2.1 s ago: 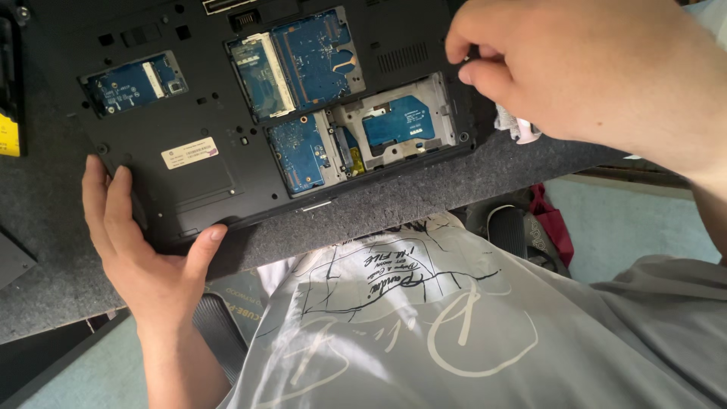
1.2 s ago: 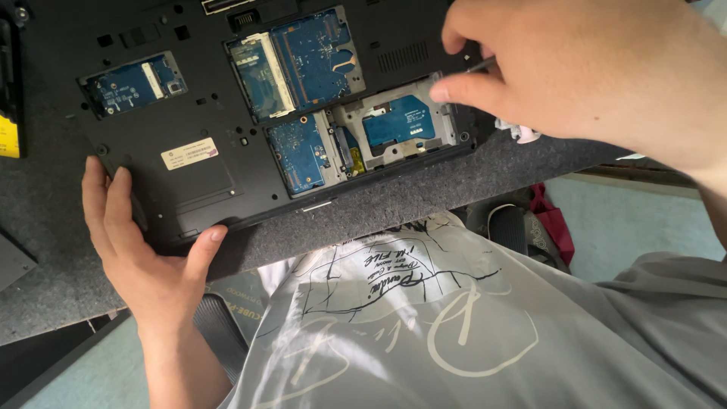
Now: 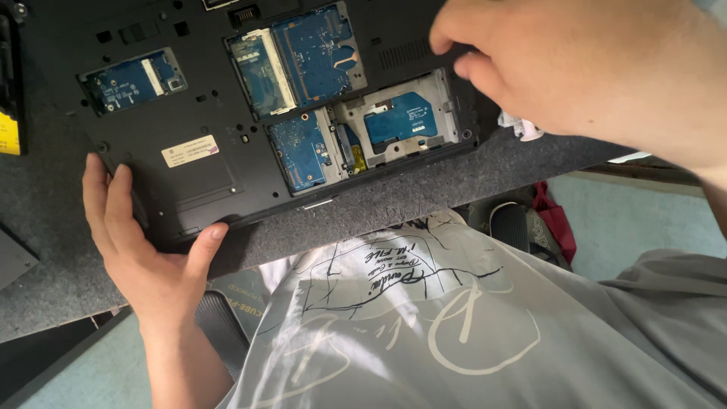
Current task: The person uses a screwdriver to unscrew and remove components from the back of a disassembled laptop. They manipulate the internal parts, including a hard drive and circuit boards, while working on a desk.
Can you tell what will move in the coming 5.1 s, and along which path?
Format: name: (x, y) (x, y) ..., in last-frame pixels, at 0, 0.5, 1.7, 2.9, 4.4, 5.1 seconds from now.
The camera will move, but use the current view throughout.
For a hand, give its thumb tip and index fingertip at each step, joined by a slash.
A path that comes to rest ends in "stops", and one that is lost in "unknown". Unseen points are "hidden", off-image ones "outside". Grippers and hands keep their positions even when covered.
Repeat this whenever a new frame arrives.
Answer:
small silver screwdriver: hidden (480, 64) (490, 59) hidden (238, 135) (231, 140)
left hand: (221, 231)/(124, 176) (223, 231)/(124, 175) (224, 232)/(124, 175) (223, 232)/(124, 175) (223, 233)/(121, 178) (288, 326)/(314, 320)
right hand: (473, 65)/(460, 50) (448, 98)/(461, 47) (482, 75)/(476, 63) (483, 71)/(501, 89) (253, 173)/(231, 162) (582, 14)/(591, 6)

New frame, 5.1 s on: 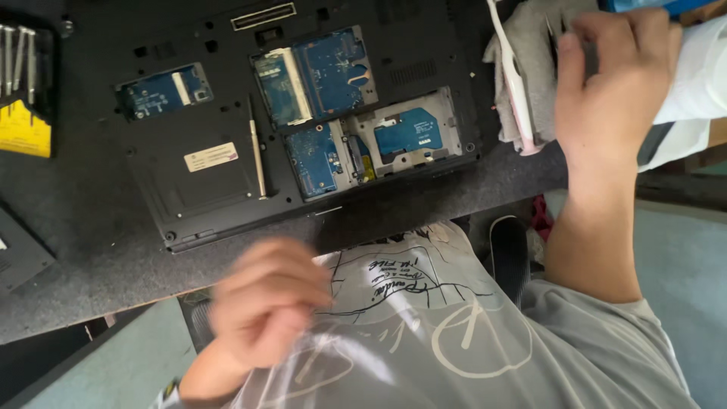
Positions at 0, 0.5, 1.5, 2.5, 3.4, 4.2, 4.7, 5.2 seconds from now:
black metal tweezers: (554, 43) (620, 47) (497, 83) (487, 77) (508, 82) (492, 81) (484, 78) (477, 77)
left hand: (305, 313)/(327, 311) (525, 406)/(549, 366) (483, 233)/(485, 197) (485, 238)/(486, 200) (492, 234)/(488, 201) stops
right hand: (574, 40)/(582, 33) (597, 63)/(610, 32) (536, 80)/(506, 97) (507, 88)/(502, 80) (499, 90)/(501, 89) (519, 76)/(544, 110) (517, 81)/(544, 114) (573, 78)/(561, 103)

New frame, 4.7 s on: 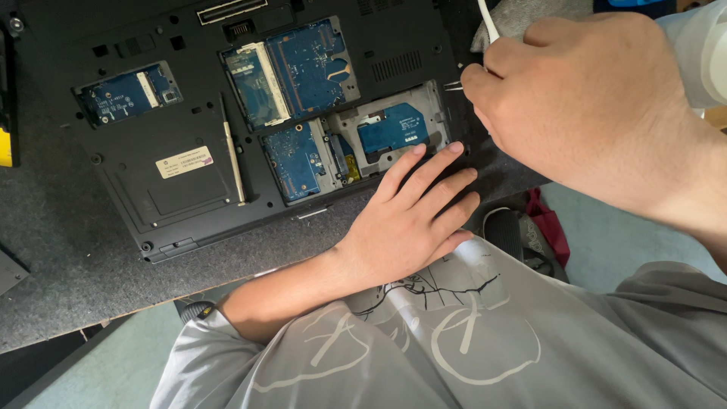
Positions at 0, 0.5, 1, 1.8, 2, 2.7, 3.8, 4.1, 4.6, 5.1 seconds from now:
black metal tweezers: (458, 86) (455, 84) (453, 82) (461, 79) (506, 39) (462, 226) (500, 126) stops
left hand: (477, 241)/(473, 203) (477, 239)/(472, 203) (475, 242)/(471, 204) (476, 241)/(474, 207) (484, 250)/(483, 223) (424, 210)/(454, 208) (486, 255)/(500, 235) (487, 256)/(501, 237) outside (633, 87)/(560, 99)
right hand: (501, 78)/(529, 113) (558, 74)/(545, 101) (472, 65)/(489, 91) (486, 79)/(516, 76) (531, 64)/(508, 21) (447, 279)/(460, 221) (472, 116)/(491, 119) (472, 119)/(491, 119) (474, 121)/(486, 124) (471, 126)/(479, 126)

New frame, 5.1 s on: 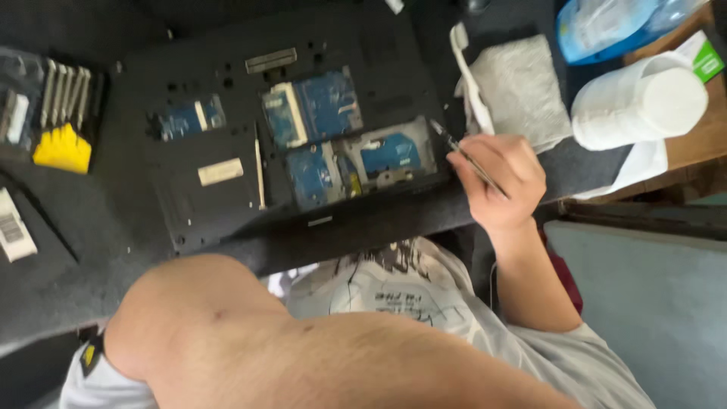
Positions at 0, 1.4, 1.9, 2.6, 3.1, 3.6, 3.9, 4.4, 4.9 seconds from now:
black metal tweezers: (470, 160) (479, 168) (484, 145) (467, 119) (463, 162) (461, 165) (469, 159) (479, 132) (500, 108)
left hand: (555, 124)/(498, 128) (260, 159)/(334, 212) (353, 164)/(345, 241) (238, 221)/(338, 257) (406, 318)/(415, 306) (406, 272)/(413, 276) (378, 246)/(387, 252) (346, 228)/(356, 238) (321, 232)/(328, 242)
right hand: (452, 160)/(458, 160) (461, 163)/(470, 158) (463, 157)/(468, 141) (448, 144)/(450, 128) (445, 160)/(457, 156) (445, 164)/(455, 158) (454, 158)/(460, 151) (466, 134)/(465, 130) (469, 113)/(484, 147)

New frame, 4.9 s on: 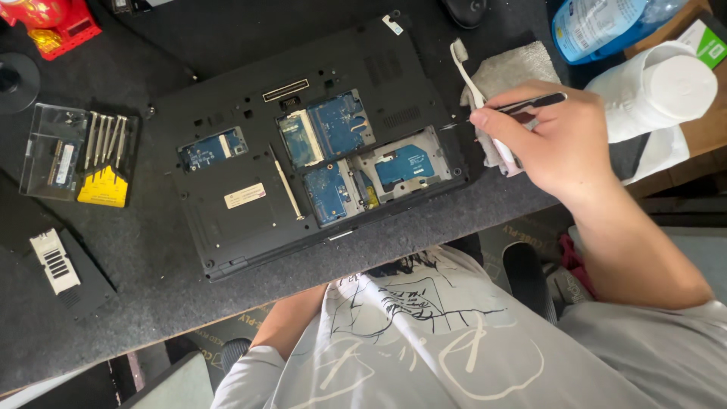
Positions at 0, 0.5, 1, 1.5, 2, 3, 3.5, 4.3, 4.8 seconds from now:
black metal tweezers: (511, 109) (499, 111) (481, 124) (448, 169) (479, 137) (482, 109) (481, 150) (463, 71) (471, 91)
left hand: (343, 249)/(351, 258) (332, 208)/(335, 216) (324, 202)/(323, 210) (325, 198)/(326, 206) (318, 199)/(321, 207) (326, 197)/(329, 203) (327, 200)/(333, 203) (324, 205)/(328, 210) (317, 207)/(317, 212)
right hand: (481, 117)/(500, 149) (473, 116)/(481, 128) (459, 119)/(472, 139) (433, 148)/(449, 162) (458, 122)/(467, 144) (457, 111)/(468, 123) (463, 139)/(471, 148) (445, 83)/(466, 113) (446, 103)/(460, 126)

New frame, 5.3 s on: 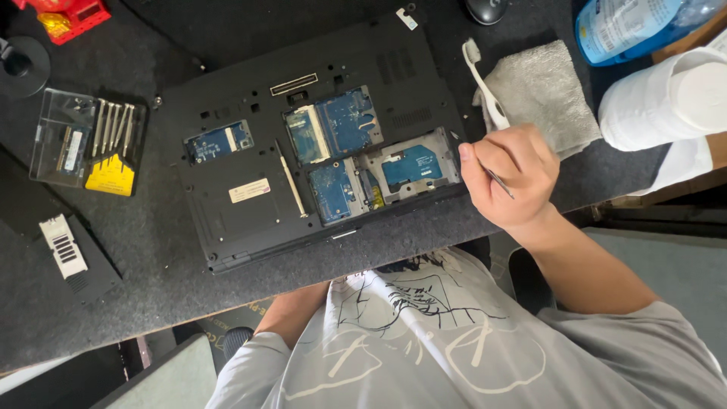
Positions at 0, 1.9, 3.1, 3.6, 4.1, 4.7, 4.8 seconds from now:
black laptop: (307, 139) (307, 139) (311, 145) (304, 144) (311, 145) (320, 156) (320, 156)
black metal tweezers: (485, 170) (489, 128) (525, 175) (518, 122) (487, 134) (482, 92) (466, 82)
left hand: (326, 195)/(330, 200) (391, 292)/(391, 269) (235, 232)/(191, 229) (280, 224)/(230, 226) (282, 225)/(237, 227) (286, 236)/(243, 232) (286, 237)/(244, 232)
right hand: (469, 149)/(471, 159) (467, 134)/(482, 150) (501, 172)/(484, 183) (494, 125)/(491, 132) (464, 136)/(475, 143) (459, 106)/(470, 122) (451, 97)/(463, 112)

